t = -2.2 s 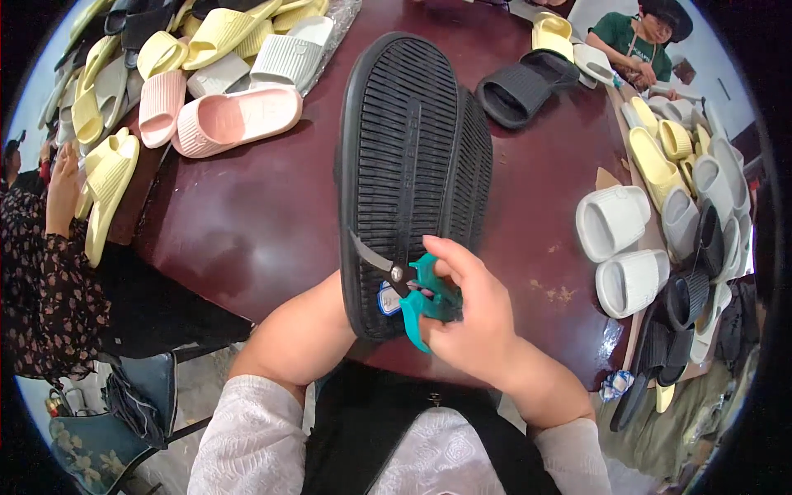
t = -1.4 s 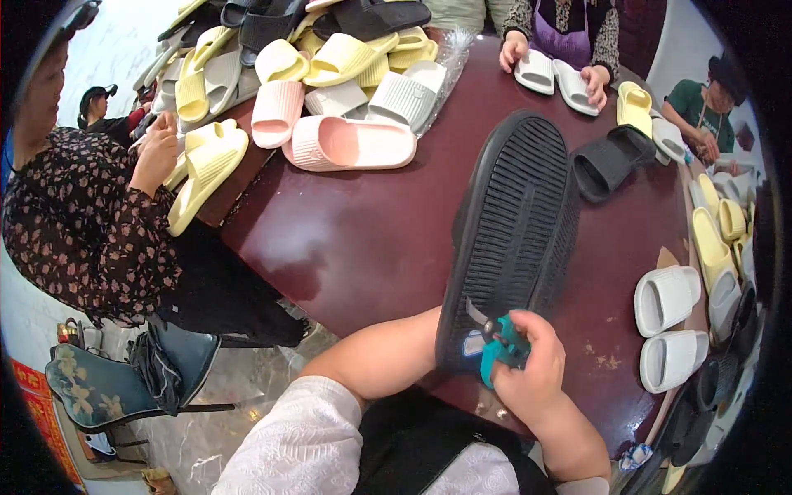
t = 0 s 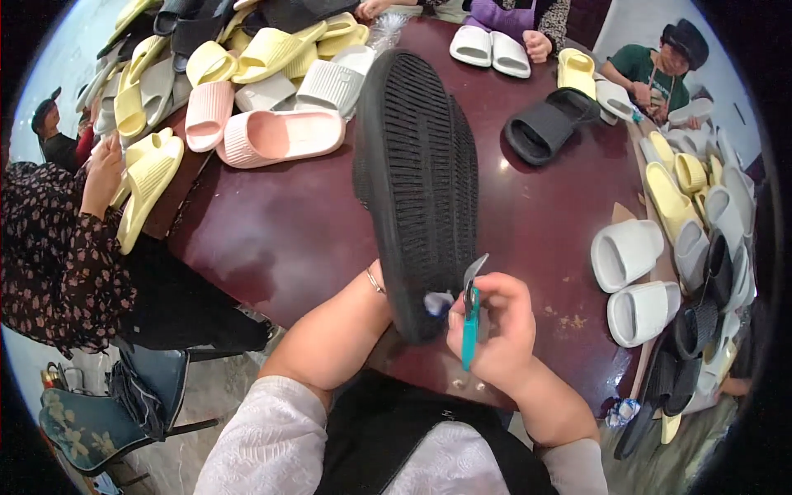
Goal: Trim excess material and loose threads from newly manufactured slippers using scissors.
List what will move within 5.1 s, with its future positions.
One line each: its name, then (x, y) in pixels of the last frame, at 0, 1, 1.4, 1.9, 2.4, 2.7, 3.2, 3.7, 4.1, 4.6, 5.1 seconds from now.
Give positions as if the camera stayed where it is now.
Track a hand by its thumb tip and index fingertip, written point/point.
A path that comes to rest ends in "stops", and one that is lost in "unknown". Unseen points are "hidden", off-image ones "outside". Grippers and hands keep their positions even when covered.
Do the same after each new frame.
teal-handled scissors: (471, 309) (521, 344) (633, 413) (619, 398) (626, 350) (622, 268) (591, 273) (578, 278) (593, 277) stops
black ribbed slipper: (406, 196) (401, 198) (436, 205) (425, 205) (432, 183) (454, 136) (455, 146) (441, 135) (443, 141) (462, 158) (498, 195)
black ribbed slipper: (459, 198) (464, 211) (498, 232) (493, 234) (485, 220) (524, 225) (516, 240) (506, 234) (509, 239) (516, 252) (518, 289)
blue-bordered size sticker: (437, 302) (484, 337) (620, 410) hidden hidden hidden hidden hidden hidden hidden hidden
left hand: (437, 199)/(463, 196) (409, 178)/(442, 164) (470, 204)/(499, 191) (488, 191)/(502, 167) (474, 175)/(477, 142) (462, 211)/(479, 184) (462, 224)/(476, 203) (443, 216)/(459, 200) (442, 220)/(464, 209) (458, 233)/(479, 224) (494, 270)/(514, 268)
right hand: (449, 319)/(478, 283) (490, 346)/(530, 317) (627, 411)/(650, 396) (617, 408)/(638, 390) (608, 355)/(639, 323) (602, 278)/(630, 241) (572, 296)/(604, 247) (559, 300)/(598, 251) (568, 301)/(606, 251) stops

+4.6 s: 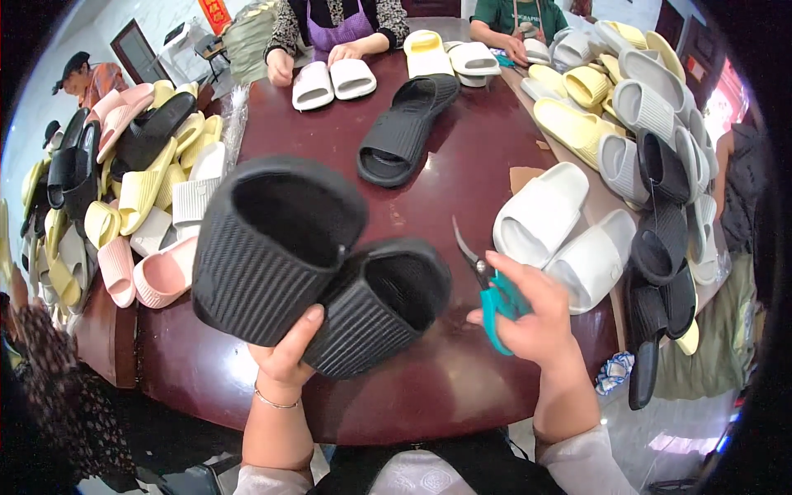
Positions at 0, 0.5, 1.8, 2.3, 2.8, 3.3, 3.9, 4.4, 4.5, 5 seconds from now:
teal-handled scissors: (489, 285) (482, 286) (496, 275) (476, 272) (509, 258) (522, 249) (495, 282) (506, 271) (516, 249) (491, 282)
black ribbed slipper: (277, 251) (332, 265) (321, 264) (338, 285) (322, 250) (273, 245) (245, 248) (266, 243) (257, 227) (232, 231)
black ribbed slipper: (375, 309) (395, 343) (373, 345) (366, 353) (375, 332) (378, 262) (442, 193) (441, 209) (363, 270) (338, 270)
left hand: (311, 317)/(315, 308) (364, 334)/(372, 331) (355, 322)/(369, 300) (322, 306)/(297, 250) (298, 273)/(266, 246) (286, 256)/(293, 247) (278, 257)/(301, 245) (278, 256)/(298, 253) (275, 258)/(290, 251) (285, 263)/(253, 245)
right hand: (472, 323)/(488, 259) (467, 319)/(486, 253) (470, 306)/(490, 248) (459, 290)/(466, 258) (480, 266)/(489, 235) (507, 245)/(508, 225) (499, 256)/(486, 240) (503, 251)/(497, 230) (499, 251)/(496, 232) (485, 264)/(469, 257)

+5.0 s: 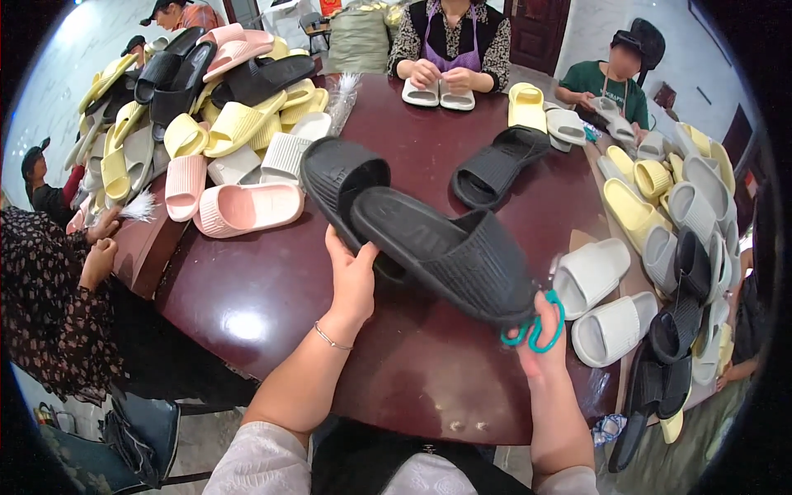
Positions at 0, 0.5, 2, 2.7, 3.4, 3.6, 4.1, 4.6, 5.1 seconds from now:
teal-handled scissors: (540, 314) (519, 334) (526, 319) (513, 313) (542, 284) (625, 287) (521, 305) (562, 282) (499, 310)
black ribbed slipper: (348, 192) (360, 182) (319, 193) (217, 268) (266, 266) stops
black ribbed slipper: (443, 256) (438, 250) (390, 219) (243, 247) (119, 201) stops
white ribbed slipper: (590, 276) (590, 276) (590, 276) (590, 276) (590, 276) (590, 276) (564, 268) (516, 271) (487, 290)
white ribbed slipper: (614, 328) (614, 328) (614, 328) (614, 328) (614, 328) (605, 329) (483, 327) (440, 311) (411, 309)
left hand: (374, 240)/(345, 215) (390, 245)/(358, 211) (416, 255)/(399, 218) (236, 266)/(241, 263) (324, 287)/(325, 271) (421, 312)/(429, 296) (462, 359)/(468, 340) (430, 323)/(442, 308) (458, 330)/(465, 291)
right hand: (541, 296)/(527, 289) (509, 324)/(490, 318) (520, 302)/(518, 289) (495, 322)/(510, 290) (540, 302)/(564, 270) (615, 294)/(639, 277) (503, 332)/(516, 291) (561, 297)/(579, 274) (504, 331)/(514, 299)

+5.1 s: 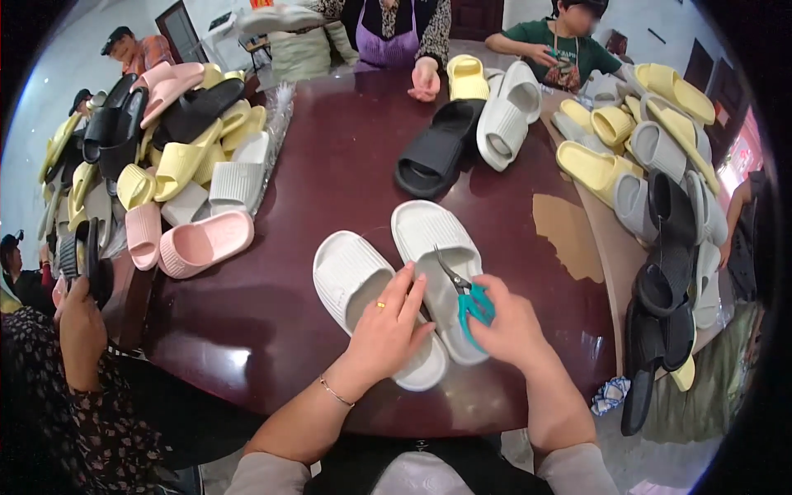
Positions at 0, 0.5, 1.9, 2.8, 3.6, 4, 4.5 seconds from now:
teal-handled scissors: (467, 295) (462, 288) (453, 301) (465, 283) (470, 296) (494, 283) (477, 296)
white ribbed slipper: (444, 278) (437, 281) (425, 293) (424, 294) (413, 303) (381, 285) (382, 290)
white ribbed slipper: (375, 309) (355, 320) (360, 326) (360, 326) (345, 315) (311, 224) (286, 228)
left hand: (426, 323)/(424, 282) (415, 316)/(407, 293) (348, 314)/(357, 304) (287, 424)/(280, 415) (376, 290)/(366, 257) (335, 288)/(335, 270) (331, 302)/(318, 294)
right hand: (477, 315)/(480, 280) (464, 311)/(475, 272) (455, 324)/(461, 283) (461, 302)/(475, 265) (455, 313)/(470, 271) (470, 310)/(503, 258) (461, 325)/(487, 266)

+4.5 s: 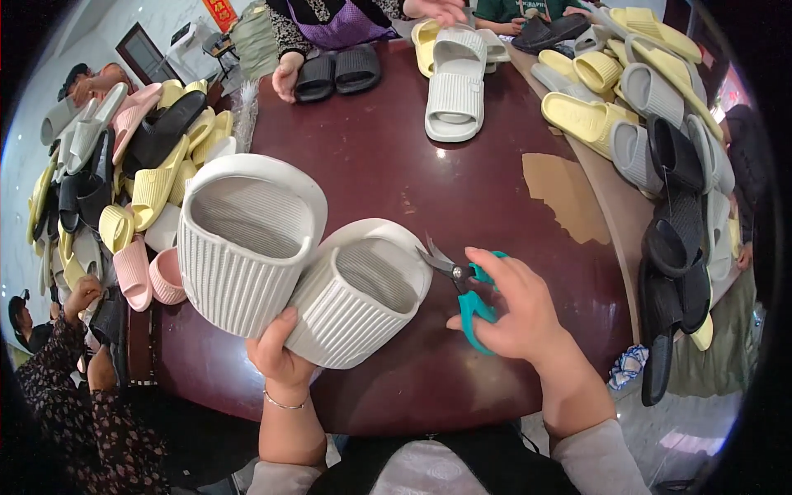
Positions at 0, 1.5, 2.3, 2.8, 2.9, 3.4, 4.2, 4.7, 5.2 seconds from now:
teal-handled scissors: (465, 286) (466, 298) (420, 315) (423, 312) (425, 321) (425, 316) (354, 357) (348, 368) (348, 366)
white ribbed slipper: (359, 295) (264, 253) (351, 267) (353, 269) (346, 268) (338, 269) (334, 254) stops
white ribbed slipper: (250, 245) (214, 340) (279, 304) (283, 305) (278, 305) (274, 306) (285, 294) (271, 301) (276, 298)
blue-bordered size sticker: hidden (344, 311) (394, 340) (406, 337) (402, 333) (399, 330) (343, 373) hidden hidden
blue-bordered size sticker: hidden (322, 385) (347, 391) (346, 390) (342, 386) (336, 385) (343, 381) (341, 393) (342, 390)
left hand: (308, 315)/(289, 312) (269, 321)/(283, 292) (283, 292)/(326, 264) (263, 288)/(316, 253) (260, 288)/(312, 252) (260, 291)/(307, 249) (250, 284)/(287, 243) (259, 299)/(301, 256) (254, 296)/(295, 248)
right hand: (453, 319)/(473, 251) (453, 327)/(462, 263) (413, 329)/(413, 293) (417, 329)/(415, 293) (417, 336)/(415, 298) (414, 333)/(418, 290) (353, 378)/(348, 335) (354, 380)/(345, 340) (355, 378)/(340, 341)

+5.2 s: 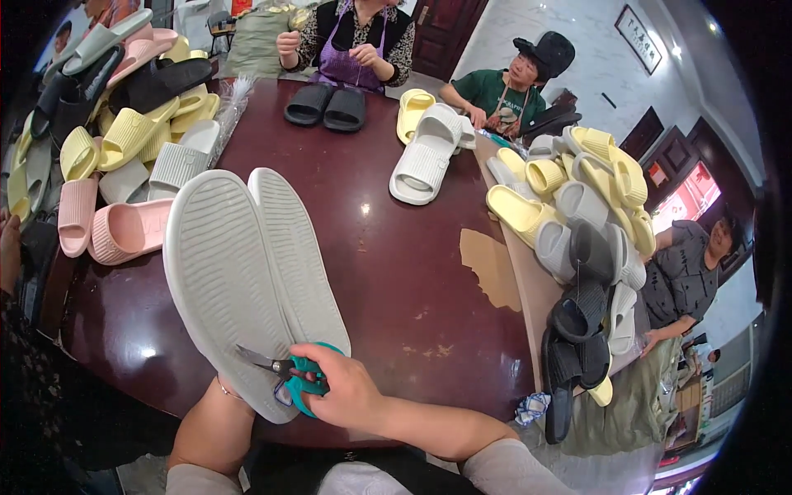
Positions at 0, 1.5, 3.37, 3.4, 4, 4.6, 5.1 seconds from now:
teal-handled scissors: (293, 371) (297, 398) (508, 363) (497, 354) (422, 331) (418, 325) (424, 327)
white ribbed slipper: (299, 264) (273, 266) (291, 259) (286, 255) (327, 311) (333, 314) (340, 323)
white ribbed slipper: (231, 292) (207, 289) (214, 282) (209, 281) (258, 233) (258, 238) (266, 243)
blue-bordered size sticker: (285, 395) (266, 404) hidden hidden hidden hidden hidden
left hand: (220, 282)/(267, 250) (218, 307)/(238, 286) (252, 340)/(246, 311) (244, 340)/(237, 310) (283, 311)/(277, 295) (278, 320)/(273, 304) (284, 324)/(281, 311)
right hand: (296, 386)/(292, 346) (300, 407)/(288, 367) (499, 374)/(516, 339) (488, 367)/(502, 330) (396, 358)/(424, 299) (405, 352)/(430, 302) (410, 356)/(433, 298)

